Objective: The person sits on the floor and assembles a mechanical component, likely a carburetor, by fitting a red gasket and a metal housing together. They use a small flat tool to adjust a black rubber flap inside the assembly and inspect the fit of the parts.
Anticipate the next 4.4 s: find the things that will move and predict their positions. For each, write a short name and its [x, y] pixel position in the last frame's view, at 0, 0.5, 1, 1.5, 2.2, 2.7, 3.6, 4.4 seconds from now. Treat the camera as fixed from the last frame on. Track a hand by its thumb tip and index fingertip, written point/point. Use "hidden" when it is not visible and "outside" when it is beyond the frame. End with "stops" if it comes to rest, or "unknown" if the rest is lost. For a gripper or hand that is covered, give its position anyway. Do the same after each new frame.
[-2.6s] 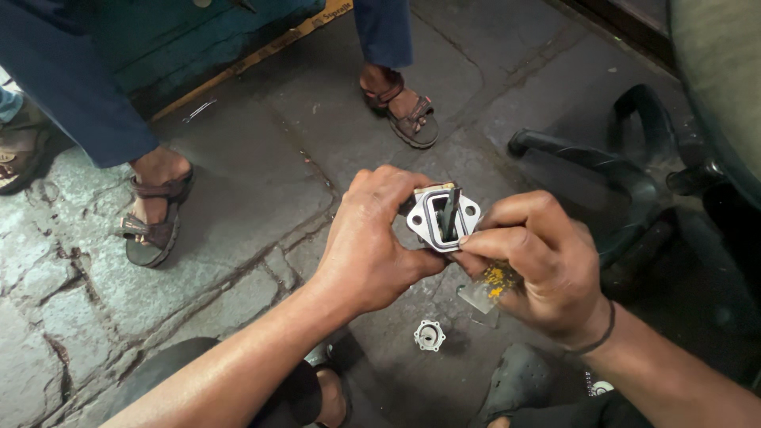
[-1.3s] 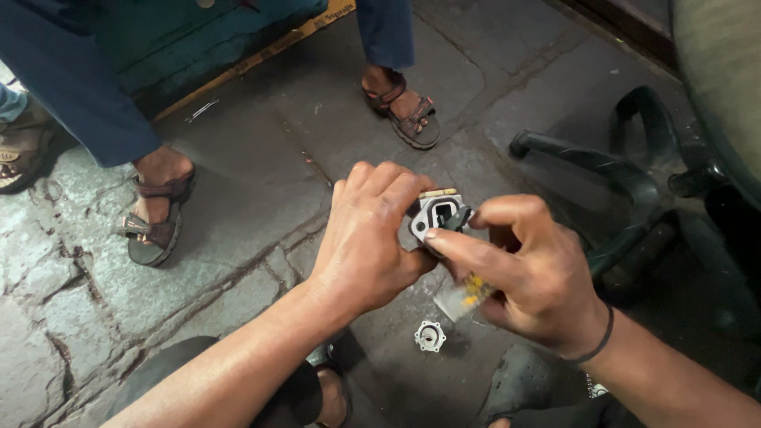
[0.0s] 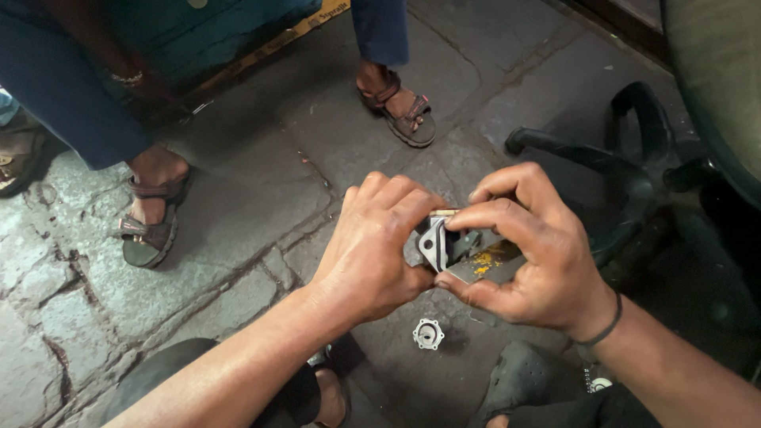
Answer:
metal pump housing with red gasket: [436, 241] [440, 239] [437, 224] [424, 217] [418, 212] [419, 218] [423, 219] [428, 221]
flat metal blade with yellow paint: [483, 264] [490, 269] [510, 290] [454, 290] [452, 291] [445, 285] [444, 290] [454, 290]
left hand: [437, 272]/[446, 214] [440, 267]/[442, 207] [425, 250]/[432, 197] [410, 238]/[419, 187] [411, 242]/[410, 188] [409, 241]/[415, 191] [425, 252]/[418, 199] [430, 262]/[418, 203]
right hand: [441, 283]/[454, 224] [446, 281]/[460, 215] [445, 290]/[490, 203] [436, 290]/[426, 221] [438, 291]/[416, 228] [440, 293]/[423, 228] [456, 274]/[428, 237] [448, 268]/[443, 252]

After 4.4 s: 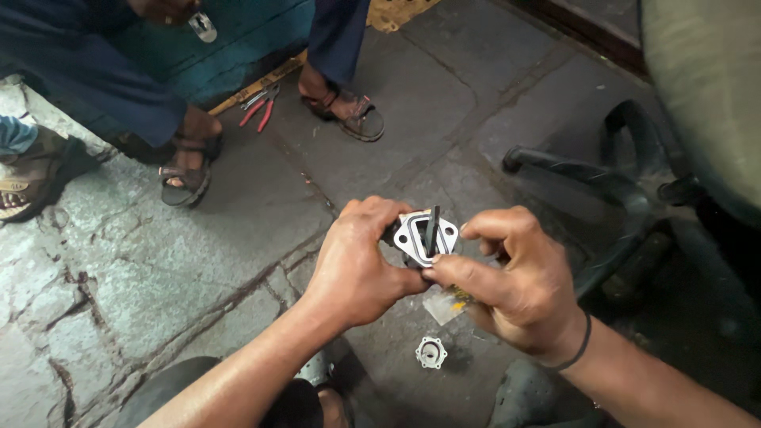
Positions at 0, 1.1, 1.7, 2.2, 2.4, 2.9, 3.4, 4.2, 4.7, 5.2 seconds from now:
metal pump housing with red gasket: [423, 237] [437, 267] [442, 232] [434, 210] [428, 212] [426, 218] [435, 242] [413, 227] [433, 256] [443, 258]
flat metal blade with yellow paint: [449, 303] [477, 277] [489, 265] [479, 281] [470, 294] [486, 271] [480, 279] [525, 234] [463, 223] [484, 218]
left hand: [426, 276]/[414, 219] [433, 300]/[435, 242] [447, 267]/[436, 212] [438, 245]/[428, 189] [431, 240]/[422, 191] [428, 252]/[414, 196] [430, 262]/[432, 209] [399, 248]/[412, 191] [419, 273]/[444, 252] [404, 235]/[408, 212]
right hand: [444, 281]/[438, 266] [438, 308]/[423, 246] [451, 275]/[466, 214] [482, 263]/[458, 233] [458, 270]/[438, 241] [469, 259]/[452, 218] [476, 273]/[449, 213] [492, 239]/[482, 227] [462, 238]/[455, 251] [462, 237]/[457, 236]

